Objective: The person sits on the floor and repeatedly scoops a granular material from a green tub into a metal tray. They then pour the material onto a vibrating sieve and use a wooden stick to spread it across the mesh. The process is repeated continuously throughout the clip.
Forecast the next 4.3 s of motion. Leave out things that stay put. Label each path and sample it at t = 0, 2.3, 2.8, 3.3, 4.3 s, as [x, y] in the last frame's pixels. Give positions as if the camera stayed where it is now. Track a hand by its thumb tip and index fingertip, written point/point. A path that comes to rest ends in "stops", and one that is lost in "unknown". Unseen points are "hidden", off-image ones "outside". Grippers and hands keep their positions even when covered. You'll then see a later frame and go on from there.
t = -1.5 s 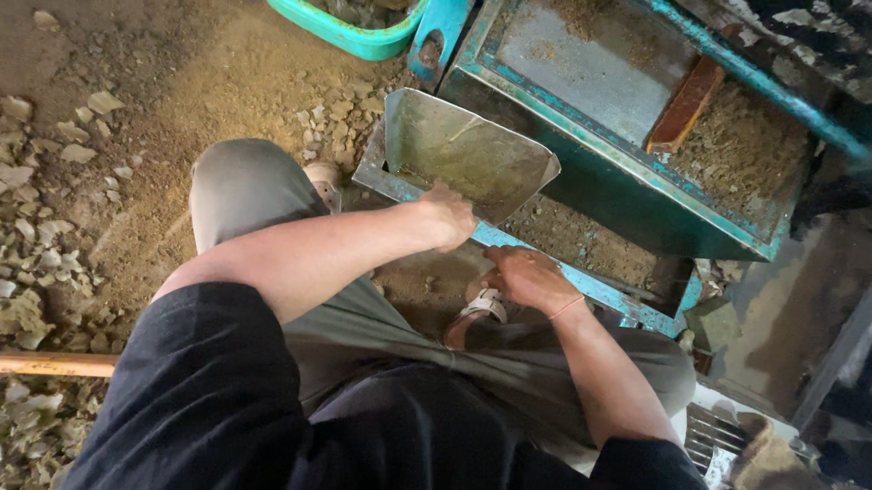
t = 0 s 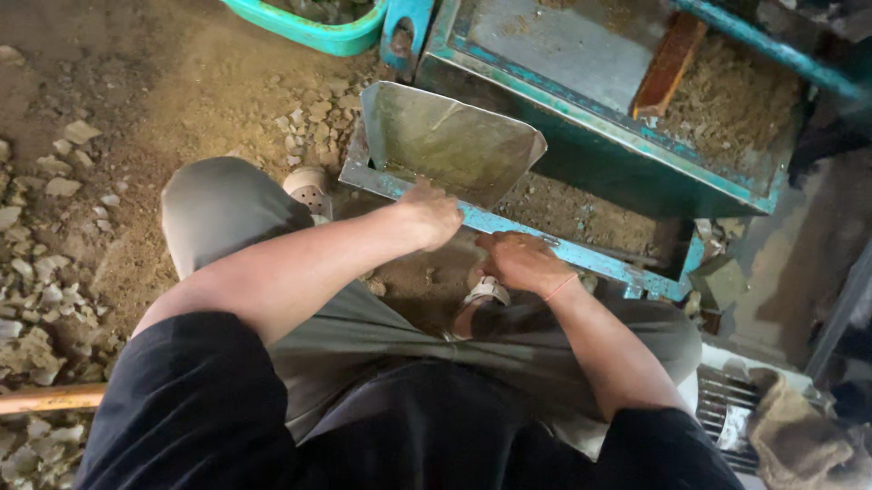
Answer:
wooden spreading stick: [668, 65] hidden hidden [653, 94] [479, 11]
right hand: [481, 270]/[483, 249] [514, 245]/[524, 224] [527, 221]/[541, 199] [669, 83]/[689, 92] outside/[494, 13]

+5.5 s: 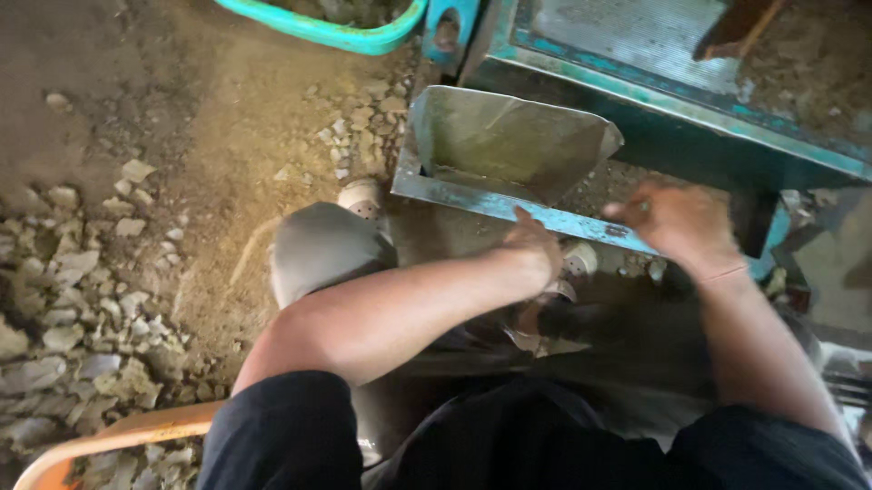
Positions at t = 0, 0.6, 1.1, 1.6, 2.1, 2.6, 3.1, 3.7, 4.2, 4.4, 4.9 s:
left hand: [524, 289]/[535, 256] [510, 260]/[514, 253] [503, 241]/[504, 239] [518, 224]/[532, 213] [519, 238]/[536, 216] [509, 239]/[529, 213] [490, 244]/[491, 242] [490, 251]/[496, 241] stops
right hand: [609, 210]/[636, 211] [579, 257]/[597, 236] [578, 250]/[595, 245] [584, 242]/[594, 223] [593, 246]/[604, 230] [576, 243]/[586, 226] [562, 259]/[568, 229] [565, 260]/[576, 233] [564, 259]/[575, 229] stops

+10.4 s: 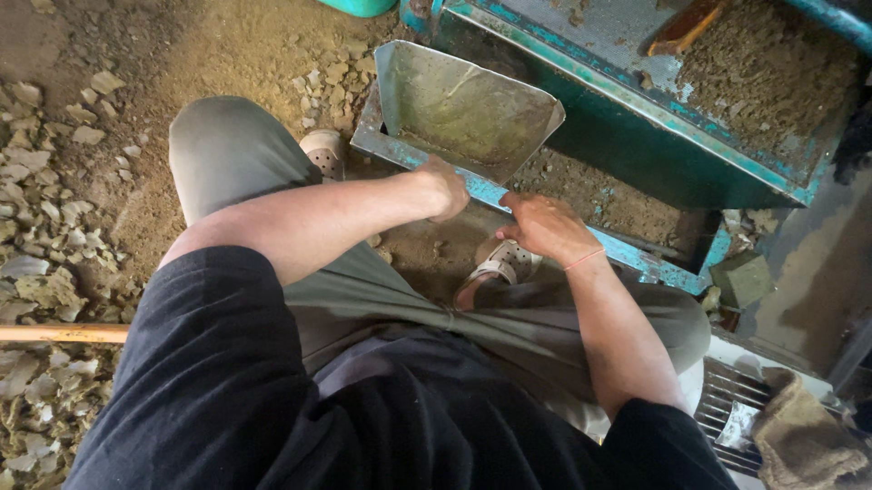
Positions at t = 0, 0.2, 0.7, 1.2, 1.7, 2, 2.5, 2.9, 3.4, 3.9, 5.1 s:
left hand: [432, 215]/[443, 206] [433, 215]/[442, 207] [435, 214]/[443, 204] [438, 212]/[447, 205] [437, 211]/[454, 200] [444, 206]/[455, 200] [445, 205]/[452, 200] [440, 207]/[449, 202] [430, 207]/[441, 201] [435, 205]/[452, 196] [473, 209]/[477, 207]
right hand: [497, 236]/[505, 206] [497, 236]/[504, 206] [499, 235]/[505, 208] [499, 237]/[508, 210] [506, 235]/[512, 208] [510, 232]/[514, 204] [516, 231]/[518, 200] [520, 231]/[522, 202] stops

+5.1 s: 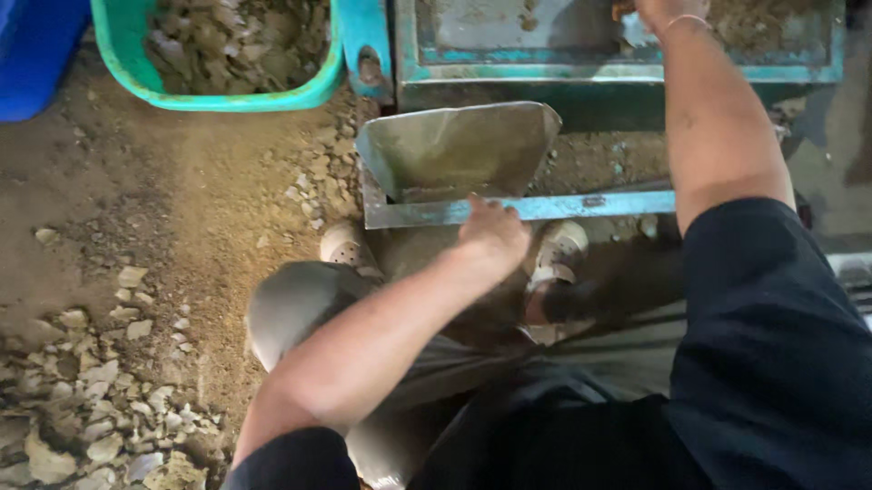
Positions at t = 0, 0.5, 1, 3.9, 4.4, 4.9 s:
metal scoop tray: [456, 150] [456, 150] [456, 150] [454, 150] [500, 134] [579, 108]
wooden spreading stick: hidden outside [401, 14] hidden hidden hidden
left hand: [512, 243]/[512, 236] [484, 277]/[492, 251] [506, 296]/[504, 248] [497, 295]/[503, 280] [489, 286]/[491, 277] [495, 271]/[496, 267]

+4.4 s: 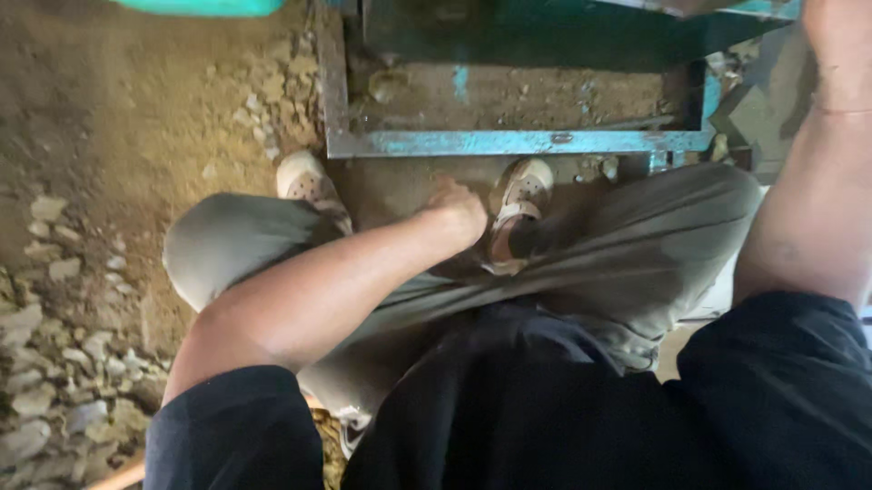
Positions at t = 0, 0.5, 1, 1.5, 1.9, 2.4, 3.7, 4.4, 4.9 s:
metal scoop tray: [468, 58] [587, 13] outside outside outside outside outside outside outside
left hand: [460, 230]/[463, 222] [467, 213]/[468, 209] [463, 215]/[467, 207] [468, 193]/[477, 184] [466, 194]/[479, 178] [475, 183]/[486, 165] [385, 59]/[380, 63] [296, 57]/[311, 66] [403, 35]/[395, 55]

